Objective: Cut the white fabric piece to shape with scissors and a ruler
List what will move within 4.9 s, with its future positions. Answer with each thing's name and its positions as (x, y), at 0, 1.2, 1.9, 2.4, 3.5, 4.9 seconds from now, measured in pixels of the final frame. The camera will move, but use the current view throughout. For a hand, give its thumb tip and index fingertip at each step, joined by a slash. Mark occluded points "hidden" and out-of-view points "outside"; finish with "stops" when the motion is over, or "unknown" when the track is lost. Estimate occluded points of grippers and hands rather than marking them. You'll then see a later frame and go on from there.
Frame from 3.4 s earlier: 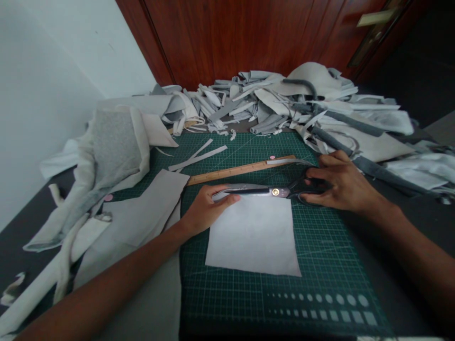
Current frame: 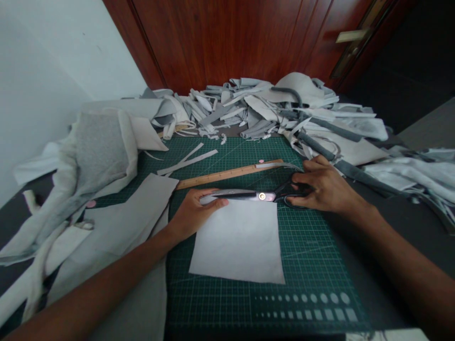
black tailor's scissors: (262, 196) (260, 196) (260, 196) (265, 177) (286, 184) (287, 188)
left hand: (229, 200)/(226, 197) (230, 203)/(230, 201) (230, 202)/(231, 199) (231, 200)/(235, 200) (229, 199)/(229, 194) (228, 198)/(228, 197)
right hand: (285, 197)/(298, 192) (283, 198)/(292, 190) (283, 198)/(294, 190) (284, 186)/(297, 185) (303, 189)/(312, 174) (307, 193)/(325, 174)

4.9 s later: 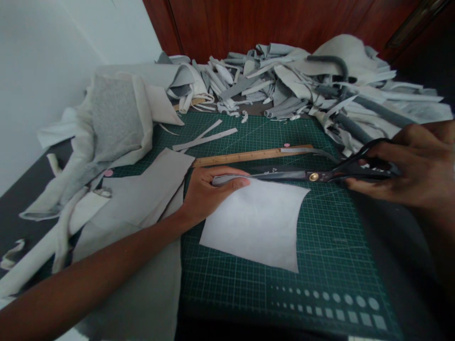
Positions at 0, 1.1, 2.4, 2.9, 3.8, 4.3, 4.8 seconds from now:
black tailor's scissors: (314, 176) (313, 176) (312, 176) (308, 176) (301, 175) (296, 169) (289, 169)
right hand: (341, 184)/(366, 164) (340, 183)/(361, 162) (339, 184)/(357, 163) (338, 186)/(353, 164) (328, 186)/(343, 170) (323, 178)/(337, 168) (317, 179)/(329, 172)

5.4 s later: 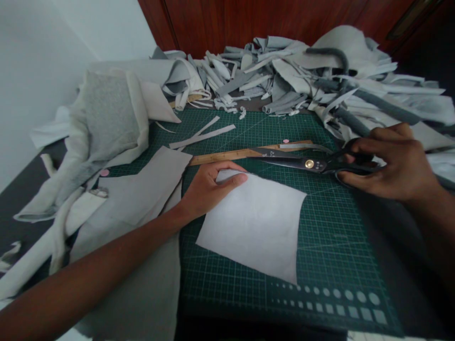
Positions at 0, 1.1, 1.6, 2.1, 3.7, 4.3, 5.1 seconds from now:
black tailor's scissors: (309, 164) (311, 174) (311, 174) (311, 174) hidden (294, 161) (293, 170)
square white fabric piece: (252, 224) (252, 226) (252, 226) (252, 226) (250, 241) (253, 246) (267, 249)
left hand: (247, 177)/(247, 178) (248, 180)/(248, 178) (249, 179)/(248, 178) (248, 179)/(247, 178) (253, 190)/(251, 189) (255, 191)/(246, 194) (259, 191)/(252, 193)
right hand: (335, 171)/(348, 162) (338, 181)/(351, 166) (339, 183)/(352, 165) (341, 183)/(351, 164) unknown

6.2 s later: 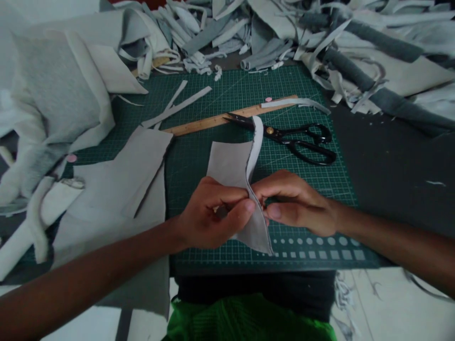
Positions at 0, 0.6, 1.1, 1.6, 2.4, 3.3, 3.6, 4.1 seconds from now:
square white fabric piece: (238, 185) (236, 185) (236, 185) (236, 185) (226, 170) (227, 172) stops
left hand: (258, 204)/(237, 234) (258, 209)/(235, 234) (257, 214)/(240, 238) (261, 222)/(236, 238) (272, 230)/(238, 215) (254, 219)/(236, 223) (252, 217)/(237, 223) (243, 223)/(236, 225)
right hand: (261, 219)/(262, 229) (256, 221)/(265, 229) (253, 223)/(265, 231) (253, 226)/(267, 230) (243, 215)/(259, 202) (268, 212)/(255, 212) (266, 216)/(251, 213) (273, 222)/(251, 220)

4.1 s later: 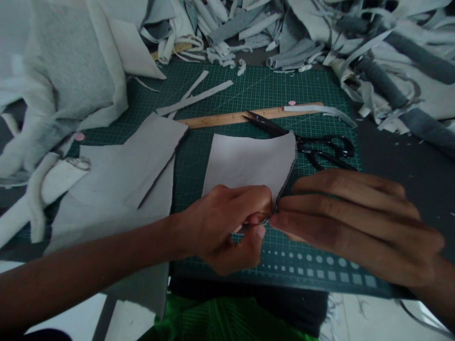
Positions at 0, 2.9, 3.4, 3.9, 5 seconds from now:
square white fabric piece: (246, 176) (239, 189) stops
left hand: (258, 232)/(254, 234) (280, 245)/(240, 253) (281, 240)/(244, 251) (281, 234)/(233, 244) (272, 239)/(242, 249)

